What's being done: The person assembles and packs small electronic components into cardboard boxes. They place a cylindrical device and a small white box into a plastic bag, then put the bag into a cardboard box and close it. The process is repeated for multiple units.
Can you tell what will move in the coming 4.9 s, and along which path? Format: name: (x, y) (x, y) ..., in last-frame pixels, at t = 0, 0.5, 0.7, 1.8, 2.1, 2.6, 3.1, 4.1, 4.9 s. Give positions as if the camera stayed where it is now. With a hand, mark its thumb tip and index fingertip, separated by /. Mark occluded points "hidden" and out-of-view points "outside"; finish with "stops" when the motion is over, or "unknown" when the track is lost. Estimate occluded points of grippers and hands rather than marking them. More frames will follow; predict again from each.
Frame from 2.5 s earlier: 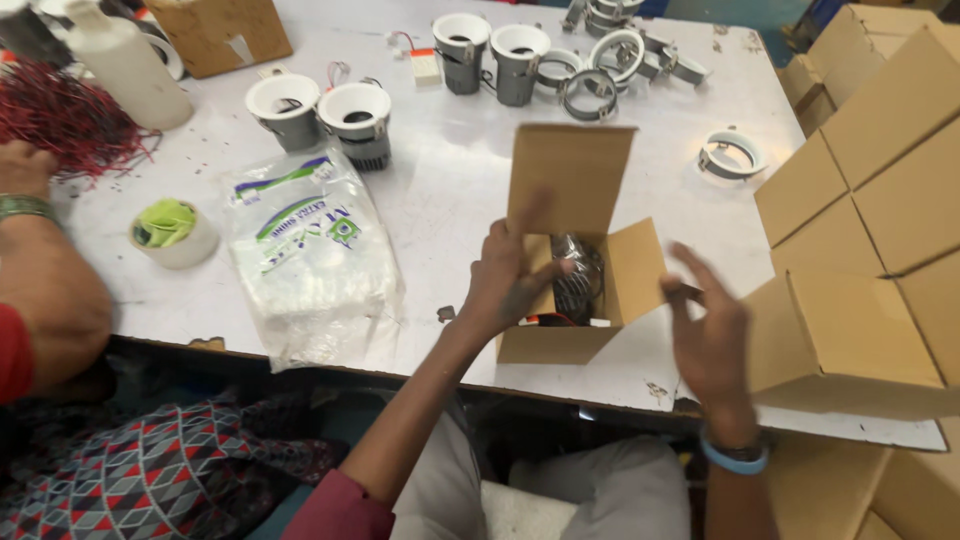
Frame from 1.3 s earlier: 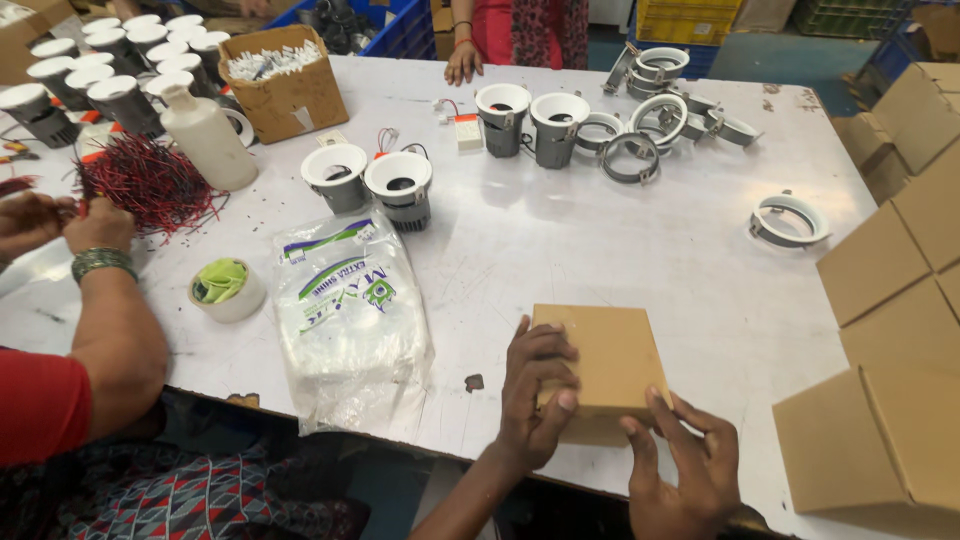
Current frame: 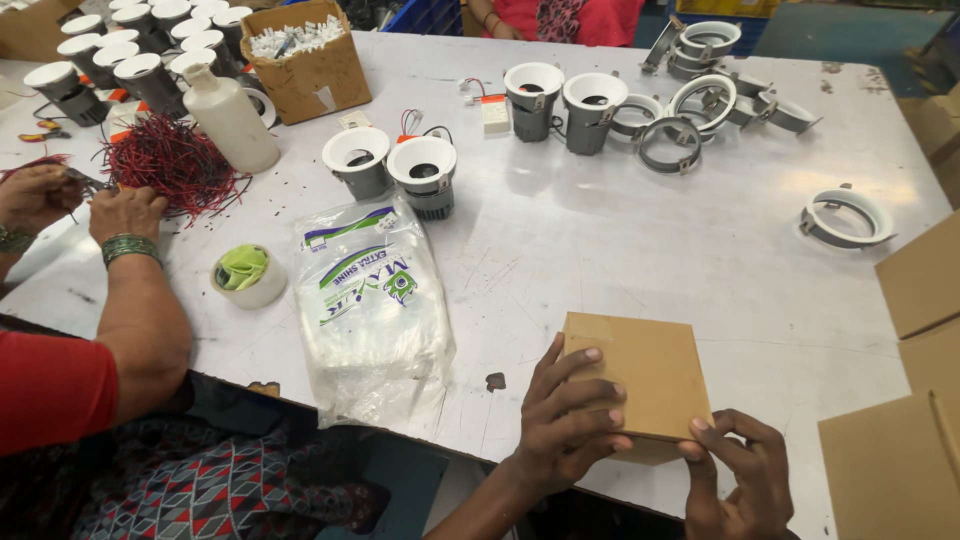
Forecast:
white and orange LED driver: (599, 420) (599, 420) (599, 420) (576, 387) (572, 361) (579, 378) (579, 369) (589, 371) (584, 393)
left hand: (633, 454)/(616, 423) (588, 399)/(541, 309) (600, 392)/(563, 302) (540, 368)/(507, 310) (556, 378)/(530, 277) (574, 389)/(577, 331) (579, 402)/(569, 310) (586, 399)/(572, 302) (585, 324)/(611, 318)
right hand: (682, 434)/(699, 420) (722, 373)/(734, 361) (716, 365)/(729, 351) (585, 410)/(599, 402) (565, 373)/(570, 335) (592, 412)/(581, 343) (582, 386)/(582, 354) (582, 395)/(584, 336) (614, 396)/(605, 379)

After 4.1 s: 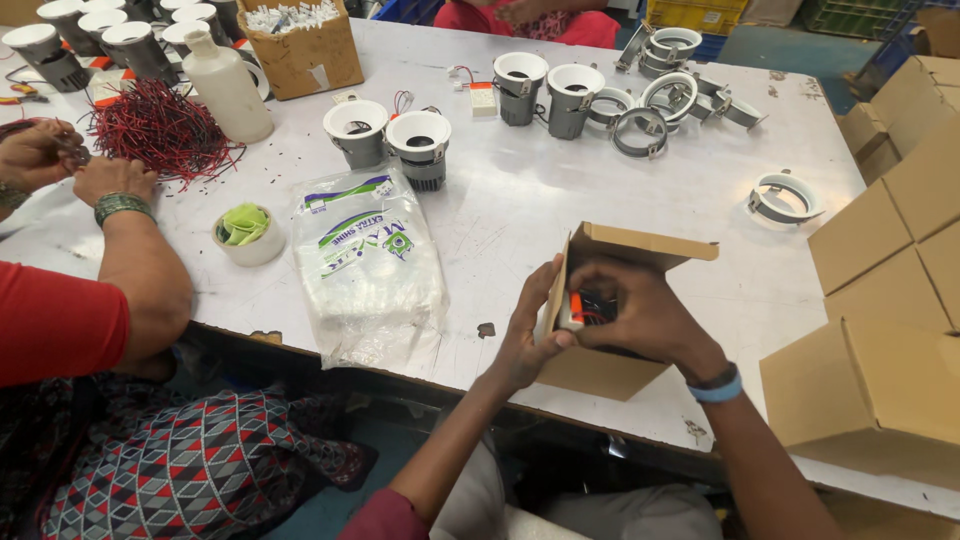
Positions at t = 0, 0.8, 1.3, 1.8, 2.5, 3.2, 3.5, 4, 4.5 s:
white and orange LED driver: (571, 310) (567, 329) (570, 325) (572, 320) (586, 314) (574, 334) (580, 331) (586, 332) (578, 322)
left hand: (569, 337)/(556, 258) (569, 271)/(591, 269) (578, 276)/(567, 201) (573, 270)/(595, 243) (576, 269)/(594, 244) (586, 279)/(605, 255) (588, 278)/(600, 261) (599, 300)/(610, 265) (576, 270)/(575, 250)
right hand: (565, 333)/(566, 285) (593, 332)/(585, 319) (566, 339)/(571, 290) (569, 339)/(577, 291) (591, 333)/(581, 282) (577, 340)/(569, 306) (589, 343)/(593, 325) (604, 325)/(583, 298) (594, 336)/(596, 310)

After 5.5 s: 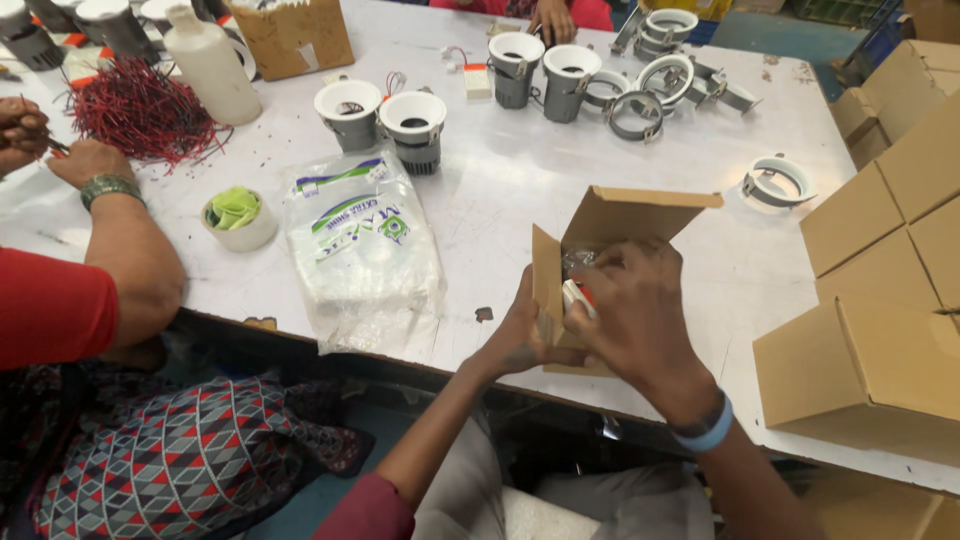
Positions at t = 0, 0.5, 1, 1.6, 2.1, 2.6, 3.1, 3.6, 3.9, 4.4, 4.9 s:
plain brown cardboard box: (597, 293) (616, 311) (611, 312) (609, 314) (614, 312) (618, 317) (613, 314) (611, 309) (615, 306) (614, 313) (623, 322)
white and orange LED driver: (578, 300) (598, 313) (572, 313) (573, 317) (571, 337) stops
left hand: (591, 364)/(564, 261) (568, 374)/(569, 285) (576, 377)/(559, 284) (578, 384)/(560, 287) (576, 312)/(559, 246) (597, 330)/(572, 246) (592, 286)/(568, 245) (608, 291)/(577, 233) (620, 299)/(581, 239) (605, 290)/(585, 248) (610, 317)/(596, 274)
right hand: (572, 305)/(574, 275) (630, 302)/(591, 292) (630, 278)/(611, 259) (577, 281)/(576, 266) (594, 309)/(582, 272) (660, 310)/(673, 288) (617, 286)/(615, 266) (618, 294)/(605, 271) (646, 298)/(645, 283) (641, 326)/(668, 272) (718, 344)/(652, 299)

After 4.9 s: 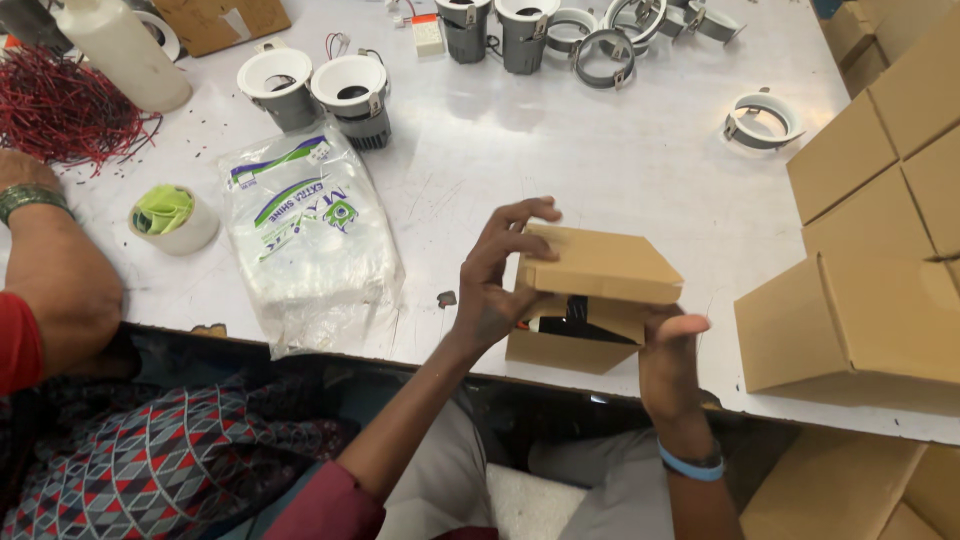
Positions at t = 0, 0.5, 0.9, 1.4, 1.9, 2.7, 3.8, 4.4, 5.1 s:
left hand: (572, 295)/(554, 247) (560, 335)/(554, 312) (567, 326)/(555, 314) (576, 364)/(557, 324) (569, 360)/(529, 225) (562, 344)/(554, 222) (560, 312)/(561, 243) (561, 304)/(510, 216) (565, 303)/(524, 249)
right hand: (690, 314)/(622, 266) (629, 324)/(646, 305) (625, 334)/(642, 326) (635, 346)/(649, 338) (578, 329)/(632, 315) (558, 330)/(543, 281) (571, 333)/(576, 244) (604, 163)/(593, 121) (490, 234)/(516, 226)

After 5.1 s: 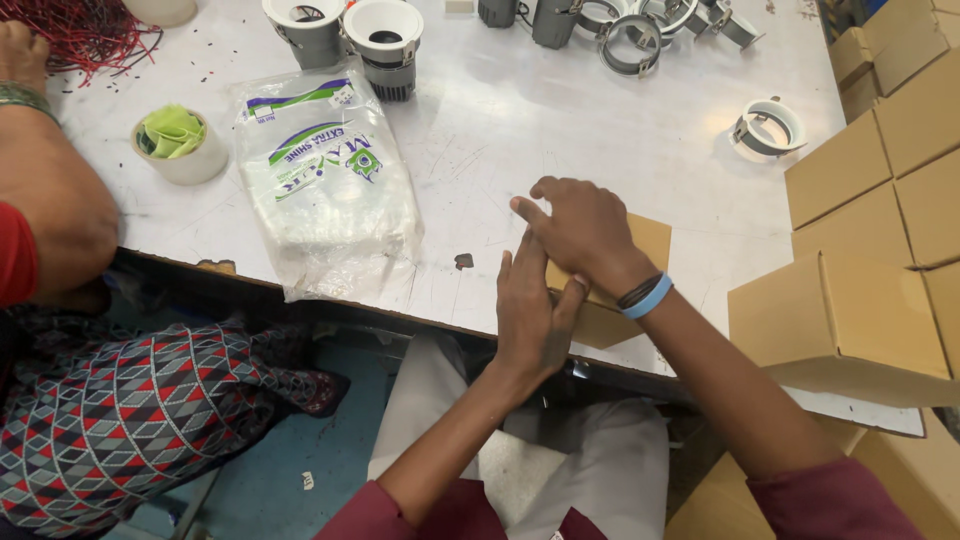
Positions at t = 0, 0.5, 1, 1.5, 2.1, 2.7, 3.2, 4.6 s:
plain brown cardboard box: (607, 278) (601, 268) (599, 273) (600, 276) (607, 268) (598, 268) (594, 270) (720, 202)
left hand: (584, 277)/(550, 221) (581, 269)/(537, 214) (580, 271)/(553, 223) (573, 254)/(553, 208) (576, 254)/(556, 208) (554, 234)/(540, 198) (562, 246)/(550, 196) (518, 258)/(518, 255)
right hand: (514, 203)/(536, 199) (694, 88)/(613, 82) (477, 176)/(479, 156) (575, 209)/(574, 203) (610, 185)/(609, 192) (701, 178)/(702, 176) (713, 189)/(696, 198) (688, 183)/(747, 127)

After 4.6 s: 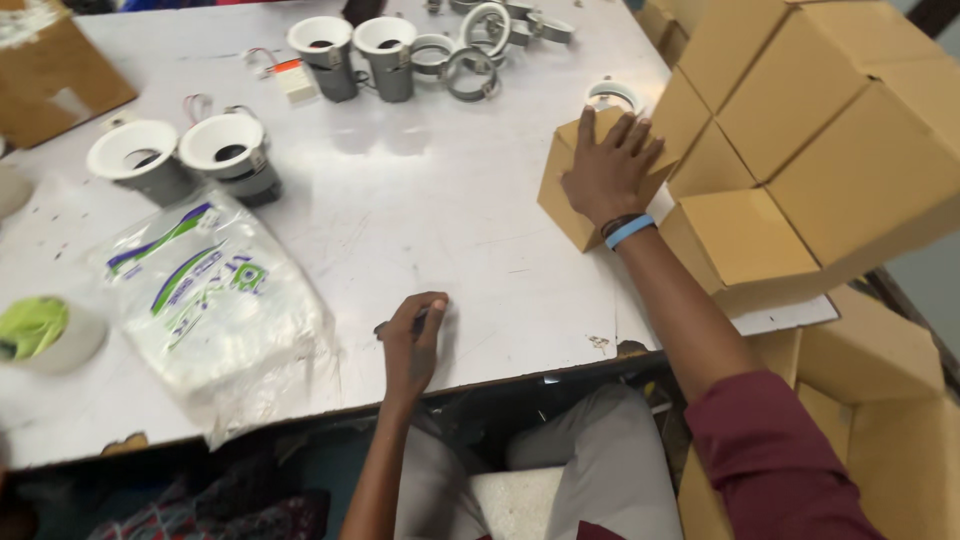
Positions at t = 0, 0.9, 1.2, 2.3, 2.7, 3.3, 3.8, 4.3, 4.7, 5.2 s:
plain brown cardboard box: (600, 180) (692, 173) (668, 166) stops
brown cardboard box with label: hidden hidden hidden (818, 427) outside (530, 328) (518, 298) (494, 291) (505, 283) (507, 278)
left hand: (440, 303)/(440, 300) (443, 304)/(443, 302) (435, 306)/(435, 301) (437, 332)/(436, 323) (444, 316)/(440, 314) (540, 375)/(503, 282) (508, 302)/(477, 261) (529, 335)/(468, 249) (532, 336)/(461, 249) (529, 339)/(451, 246)
right hand: (567, 174)/(592, 109) (604, 207)/(611, 158) (694, 420)/(699, 416) (735, 407)/(753, 353) outside (587, 340)/(582, 312) (537, 283)/(542, 254) (531, 281)/(503, 275) (507, 308)/(492, 290) (497, 323)/(485, 280)

